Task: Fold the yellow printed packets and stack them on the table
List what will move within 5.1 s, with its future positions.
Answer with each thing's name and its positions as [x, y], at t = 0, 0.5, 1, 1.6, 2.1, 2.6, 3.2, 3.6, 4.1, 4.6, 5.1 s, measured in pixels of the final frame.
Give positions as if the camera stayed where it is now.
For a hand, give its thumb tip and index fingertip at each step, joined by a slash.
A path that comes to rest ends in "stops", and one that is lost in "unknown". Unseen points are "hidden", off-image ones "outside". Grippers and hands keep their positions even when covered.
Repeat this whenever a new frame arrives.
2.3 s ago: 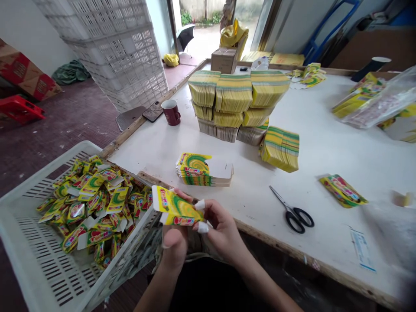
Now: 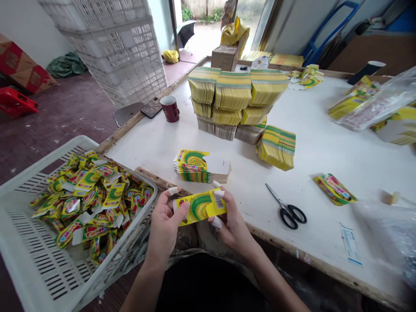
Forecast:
yellow printed packet: [199, 207] [192, 208] [158, 202] [121, 196] stops
yellow printed packet: [198, 161] [198, 161] [193, 161] [155, 203] [189, 202] [180, 207] [201, 212] [201, 221] [193, 205] [191, 206] [191, 207]
right hand: [211, 215]/[211, 193] [212, 200]/[206, 185] [208, 170]/[203, 158] [174, 233]/[177, 200] [200, 208]/[193, 197] [198, 215]/[189, 215] unknown

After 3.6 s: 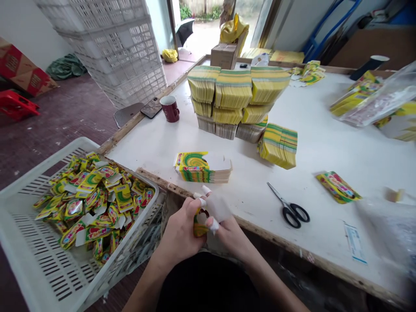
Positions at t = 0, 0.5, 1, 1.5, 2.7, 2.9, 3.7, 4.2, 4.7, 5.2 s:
yellow printed packet: [203, 221] [195, 205] [193, 206] [193, 207] hidden hidden hidden hidden hidden hidden
yellow printed packet: [198, 161] [198, 161] [198, 161] [198, 161] [198, 161] [191, 163] [203, 165] [204, 169] [205, 167] [162, 195]
small stack of flat yellow packets: [203, 170] [203, 170] [203, 170] [203, 170] [203, 170] [195, 170] [206, 174] [208, 178] [214, 176] [214, 176]
left hand: [202, 228]/[205, 205] [191, 206]/[181, 195] [189, 202]/[178, 193] [188, 203]/[177, 193] unknown
right hand: [200, 219]/[196, 193] [212, 211]/[207, 193] [209, 215]/[200, 208] [208, 218]/[202, 210] [191, 180]/[187, 144] [202, 179]/[189, 157] [224, 181]/[217, 165] [231, 185]/[218, 170] [230, 185]/[224, 164] [192, 233]/[189, 206]

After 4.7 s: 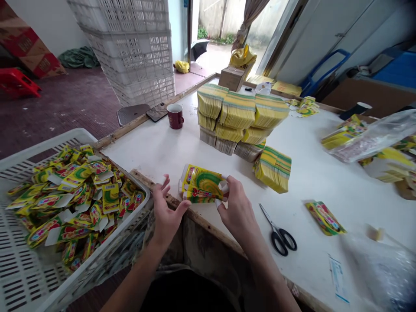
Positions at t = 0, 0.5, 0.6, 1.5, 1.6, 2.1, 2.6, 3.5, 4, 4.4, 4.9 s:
yellow printed packet: [203, 182] [162, 212] [161, 214] [197, 226] [201, 232] [192, 237] [183, 213] [186, 219] [188, 221] [185, 220] [191, 228]
left hand: [191, 198]/[169, 177] [146, 201]/[167, 200] [141, 208]/[169, 202] [200, 243]/[192, 207] [200, 249]/[198, 213] [198, 244]/[198, 210] [186, 221]/[172, 202] [179, 210]/[172, 197] [182, 214]/[177, 203] [179, 210]/[173, 201] [185, 219]/[182, 210]
right hand: [224, 201]/[221, 179] [179, 248]/[180, 218] [173, 250]/[178, 220] [211, 228]/[223, 198] [211, 224]/[202, 211] [196, 238]/[191, 212] [200, 230]/[199, 205] [198, 230]/[195, 218] [200, 234]/[200, 218] [200, 233]/[196, 224] [211, 221]/[214, 199]

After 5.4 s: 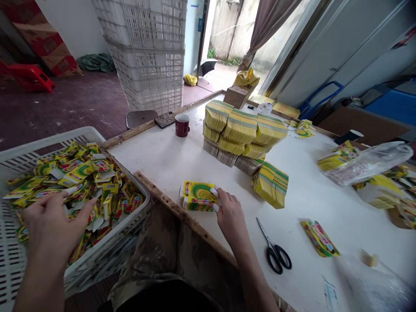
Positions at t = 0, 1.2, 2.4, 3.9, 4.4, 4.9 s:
yellow printed packet: [200, 192] [188, 219] [201, 245] [183, 221] [186, 222] hidden
right hand: [224, 206]/[215, 188] [201, 233]/[194, 230] [199, 253]/[202, 219] [201, 240]/[193, 226] [195, 237]/[199, 209] [220, 204]/[211, 189]

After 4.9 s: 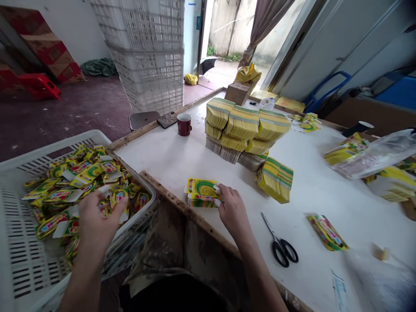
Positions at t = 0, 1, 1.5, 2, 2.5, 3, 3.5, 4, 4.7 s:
yellow printed packet: [203, 188] [175, 215] [193, 230] [203, 235] [198, 219] [191, 222] [191, 219] [188, 218] [196, 220]
left hand: [127, 196]/[110, 187] [157, 219]/[185, 206] [184, 250]/[186, 197] [198, 248]/[203, 223] [198, 229]/[180, 201] [186, 213]/[180, 205] [185, 209]/[179, 203] [182, 208]/[176, 203] [186, 218]/[181, 210]
right hand: [224, 201]/[215, 186] [181, 241]/[187, 215] [212, 233]/[196, 233] [207, 224]/[195, 213] [213, 228]/[212, 209] [205, 234]/[201, 220] [201, 236]/[200, 223] [201, 232]/[198, 221] [216, 218]/[212, 200]

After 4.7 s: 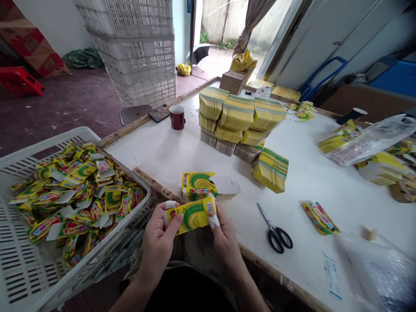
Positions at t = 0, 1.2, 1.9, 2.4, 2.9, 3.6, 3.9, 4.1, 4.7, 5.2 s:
yellow printed packet: [191, 216] [89, 204] stops
yellow printed packet: [202, 183] [200, 182] [183, 213] [191, 230] [205, 235] [189, 217] [188, 217] [187, 215] [189, 215] [196, 216]
left hand: [180, 214]/[175, 206] [141, 197]/[132, 190] [160, 215]/[182, 201] [200, 264]/[194, 205] [200, 246]/[207, 224] [179, 213]/[168, 199] [182, 213]/[171, 197] [181, 209]/[170, 194] [184, 212]/[172, 199] [188, 217]/[178, 203]
right hand: [212, 212]/[207, 194] [219, 192]/[211, 178] [187, 229]/[191, 209] [213, 231]/[195, 234] [204, 221]/[197, 207] [211, 226]/[203, 209] [207, 228]/[197, 218] [209, 228]/[197, 219] [205, 229]/[198, 216] [213, 219]/[213, 197]

